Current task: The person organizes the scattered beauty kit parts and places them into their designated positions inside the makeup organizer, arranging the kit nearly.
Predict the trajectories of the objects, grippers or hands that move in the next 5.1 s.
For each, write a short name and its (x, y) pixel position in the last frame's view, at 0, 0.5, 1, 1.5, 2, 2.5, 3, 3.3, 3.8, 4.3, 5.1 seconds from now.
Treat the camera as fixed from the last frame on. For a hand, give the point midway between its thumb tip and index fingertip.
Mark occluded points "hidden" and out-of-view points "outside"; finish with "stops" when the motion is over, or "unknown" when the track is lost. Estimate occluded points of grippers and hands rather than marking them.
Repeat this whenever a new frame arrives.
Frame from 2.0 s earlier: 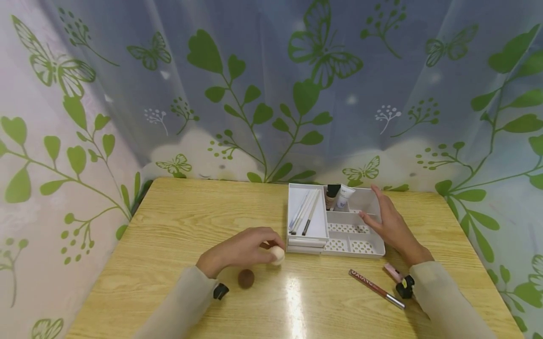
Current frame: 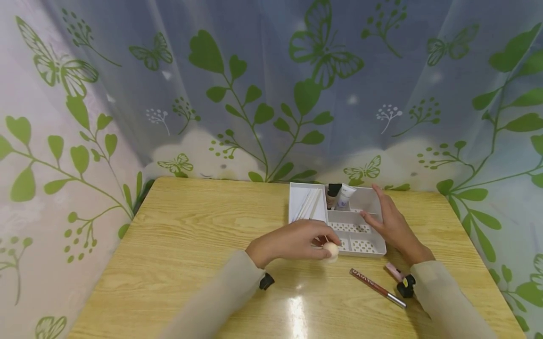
cream makeup sponge: (331, 250) (351, 246) (365, 245) (368, 243) (370, 242) (368, 244) (367, 245) (366, 244) (367, 242) (362, 242) (362, 242)
left hand: (331, 245) (352, 240) (365, 239) (368, 236) (367, 236) (365, 238) (363, 240) (364, 239) (363, 239) (358, 244) (336, 260)

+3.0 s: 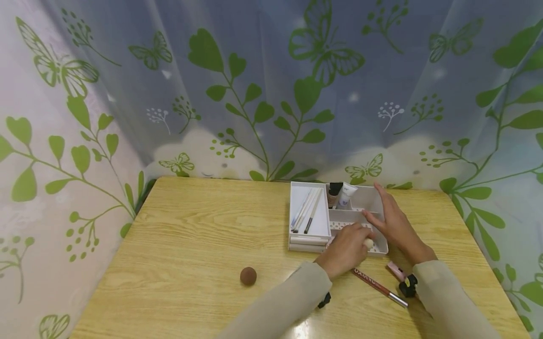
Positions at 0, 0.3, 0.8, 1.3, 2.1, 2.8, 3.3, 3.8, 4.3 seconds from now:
left hand: (364, 239) (365, 238) (365, 238) (359, 243) (337, 259) (303, 253) (282, 254) (267, 257) (256, 259)

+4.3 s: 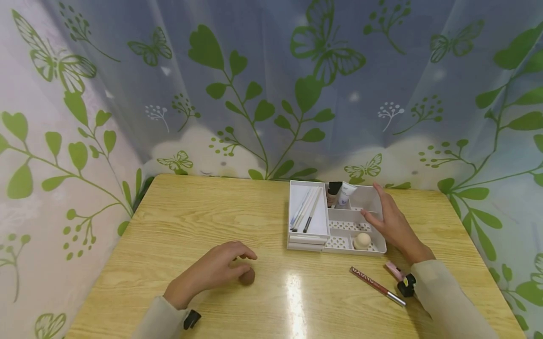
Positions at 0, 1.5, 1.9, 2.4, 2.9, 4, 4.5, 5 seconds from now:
brown makeup sponge: (247, 276) (247, 275) (248, 274) (260, 267) (281, 259) (312, 256) (329, 259) (342, 258)
left hand: (255, 258) (250, 269) (250, 267) (262, 261) (283, 255) (312, 251) (327, 252) (340, 251)

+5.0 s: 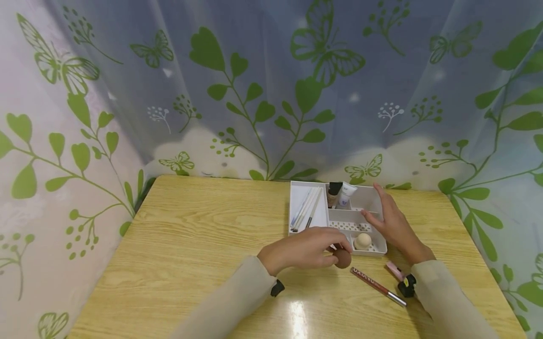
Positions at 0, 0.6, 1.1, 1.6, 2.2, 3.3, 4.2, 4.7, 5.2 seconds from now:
brown makeup sponge: (342, 258) (351, 253) (357, 241) (351, 233) (345, 236) (339, 241) stops
left hand: (340, 252) (349, 247) (356, 235) (351, 227) (343, 230) (343, 233) (328, 216) (303, 203) (296, 200)

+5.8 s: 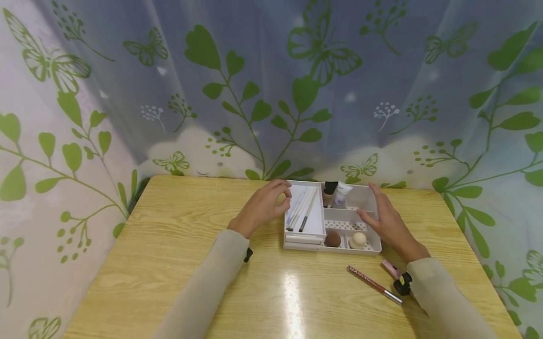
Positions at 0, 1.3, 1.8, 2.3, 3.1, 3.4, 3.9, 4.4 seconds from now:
cream makeup sponge: (358, 240) (325, 245) (317, 250) (313, 252) stops
brown makeup sponge: (333, 239) (300, 244) (291, 249) (287, 251) stops
white makeup organizer: (331, 218) (298, 223) (289, 227) (285, 228) stops
left hand: (289, 199) (256, 202) (249, 200) (244, 196) stops
right hand: (359, 195) (333, 199) (325, 204) (321, 206) (327, 209) (332, 213) (340, 229) (349, 245)

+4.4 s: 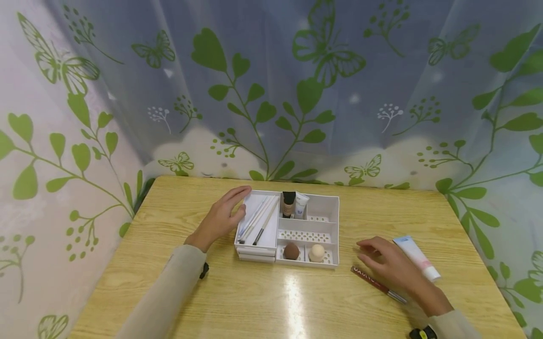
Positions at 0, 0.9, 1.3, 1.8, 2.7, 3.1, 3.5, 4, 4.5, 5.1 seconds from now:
red-brown lip pencil with silver cap: (378, 285) (378, 285) (377, 285) (377, 285) (378, 265) (369, 250) (345, 240) (329, 232) (318, 224) (313, 227)
right hand: (352, 246) (359, 265) (362, 271) (361, 275) (364, 257) (355, 243) (334, 234) (319, 227) (307, 220) (303, 222)

